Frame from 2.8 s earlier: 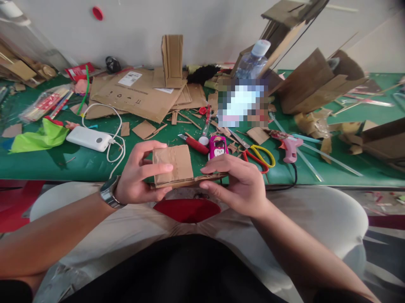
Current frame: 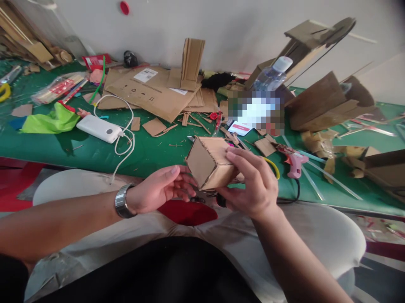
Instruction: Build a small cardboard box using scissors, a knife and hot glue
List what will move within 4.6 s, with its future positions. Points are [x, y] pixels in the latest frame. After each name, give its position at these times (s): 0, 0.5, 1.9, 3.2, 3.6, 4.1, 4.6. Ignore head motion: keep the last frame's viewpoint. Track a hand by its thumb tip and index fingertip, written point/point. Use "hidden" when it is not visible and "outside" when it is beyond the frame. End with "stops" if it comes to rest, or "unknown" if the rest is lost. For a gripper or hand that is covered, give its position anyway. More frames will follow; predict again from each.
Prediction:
small cardboard box: [212, 163] [201, 167] [203, 172] [204, 168] [204, 169] [203, 171] [197, 173]
left hand: [179, 163]/[192, 175] [188, 172]/[189, 174] [191, 177]/[187, 162] [188, 189]/[188, 150] [189, 188]/[189, 150] [190, 189]/[192, 166] [188, 183]/[193, 166]
right hand: [213, 178]/[226, 152] [201, 188]/[212, 162] [195, 194]/[212, 172] [196, 190]/[213, 167] [196, 192]/[213, 168] [195, 190]/[209, 170] [193, 190]/[199, 178]

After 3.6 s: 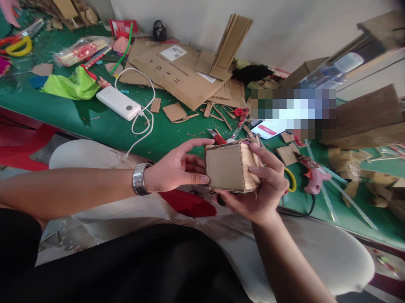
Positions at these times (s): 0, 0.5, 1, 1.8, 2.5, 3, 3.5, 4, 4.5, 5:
small cardboard box: [230, 167] [228, 169] [221, 169] [217, 168] [206, 140] [198, 126] [194, 126] [194, 118] [198, 131] [202, 145]
scissors with red and yellow handles: [283, 174] [283, 174] [283, 174] [283, 174] [273, 172] [279, 175] [319, 168] [253, 193] [226, 190] [227, 192]
left hand: [211, 183]/[213, 143] [211, 184]/[213, 161] [215, 178]/[215, 161] [214, 182]/[221, 155] [194, 144]/[200, 124] [185, 129]/[186, 104] [182, 129]/[179, 103] [180, 126]/[182, 98] [185, 139]/[185, 114] [191, 150]/[192, 125]
right hand: [214, 188]/[246, 168] [213, 186]/[240, 169] [210, 185]/[224, 175] [209, 182]/[206, 179] [278, 177]/[280, 165] [279, 177]/[286, 164] [312, 162]/[319, 153] [254, 204]/[241, 188] [227, 200]/[218, 187] [227, 192]/[219, 185]

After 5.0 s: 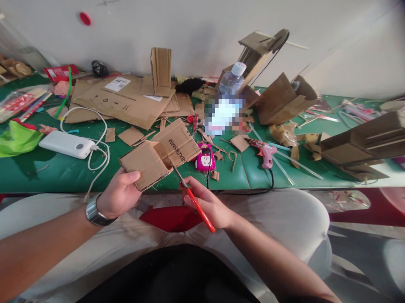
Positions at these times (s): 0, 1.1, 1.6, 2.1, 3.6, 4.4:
small cardboard box: [155, 160] [155, 159] [155, 158] [156, 158] [154, 157] [145, 149]
left hand: [142, 169]/[142, 145] [143, 166]/[146, 144] [142, 164]/[146, 143] [143, 167]/[145, 142] [141, 165]/[143, 141] [130, 159]/[130, 132]
right hand: [183, 196]/[182, 191] [174, 197]/[180, 197] [172, 198]/[181, 198] [173, 196]/[180, 194] [176, 196]/[176, 190] [180, 194]/[175, 185]

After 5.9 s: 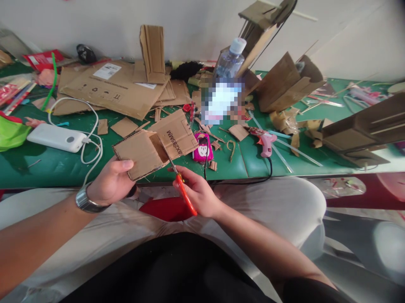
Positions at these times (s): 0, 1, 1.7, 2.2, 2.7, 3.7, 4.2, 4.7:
small cardboard box: [149, 150] [152, 151] [147, 146] [146, 145] [145, 146] [143, 148] [137, 144] [133, 136]
scissors with red and yellow handles: [180, 180] [182, 180] [178, 176] [178, 176] [180, 177] [177, 177] [181, 178] [191, 181]
left hand: [136, 160]/[142, 135] [139, 158]/[143, 133] [134, 155]/[140, 129] [131, 153]/[140, 128] unknown
right hand: [173, 180]/[166, 172] [171, 179]/[167, 176] [165, 175]/[164, 172] [163, 177]/[163, 175] [165, 180]/[172, 170] [161, 177]/[163, 171] [172, 183]/[169, 177] [184, 185]/[177, 181]

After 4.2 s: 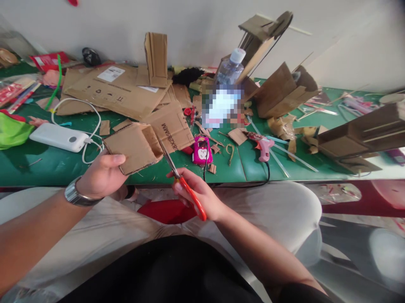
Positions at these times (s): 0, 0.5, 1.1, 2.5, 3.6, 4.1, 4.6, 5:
small cardboard box: [139, 146] [136, 138] [141, 150] [145, 139] [153, 148] [151, 147] stops
scissors with red and yellow handles: [182, 179] [192, 183] [194, 183] [193, 184] [191, 184] [190, 182] stops
left hand: [130, 155]/[134, 122] [133, 159]/[126, 130] [146, 170]/[134, 137] [125, 149]/[143, 149] [135, 156]/[153, 158] [135, 155]/[151, 156] [133, 153]/[150, 154] [137, 153]/[150, 151]
right hand: [173, 184]/[169, 179] [184, 187]/[177, 183] [188, 188]/[181, 182] [185, 190]/[179, 183] [182, 187]/[172, 181] [181, 187]/[171, 179] [180, 185]/[170, 178] [180, 186]/[173, 176]

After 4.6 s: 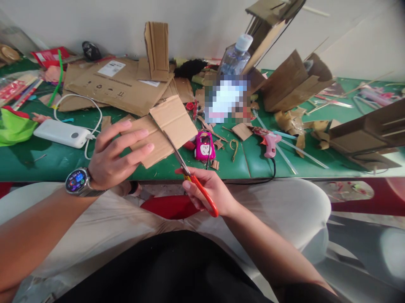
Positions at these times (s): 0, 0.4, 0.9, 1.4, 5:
small cardboard box: [151, 141] [151, 140] [150, 141] [159, 161] [162, 176]
scissors with red and yellow handles: [191, 177] [191, 176] [192, 178] [221, 161] [201, 163]
cardboard flap offcut: hidden hidden [176, 121] [188, 150] [235, 142]
left hand: [134, 149]/[150, 149] [138, 149]/[150, 146] [141, 150]/[149, 140] [145, 165]/[153, 167] unknown
right hand: [181, 181]/[172, 174] [181, 182]/[174, 172] [180, 189]/[181, 177] [205, 161]/[208, 160] [184, 183]/[191, 156]

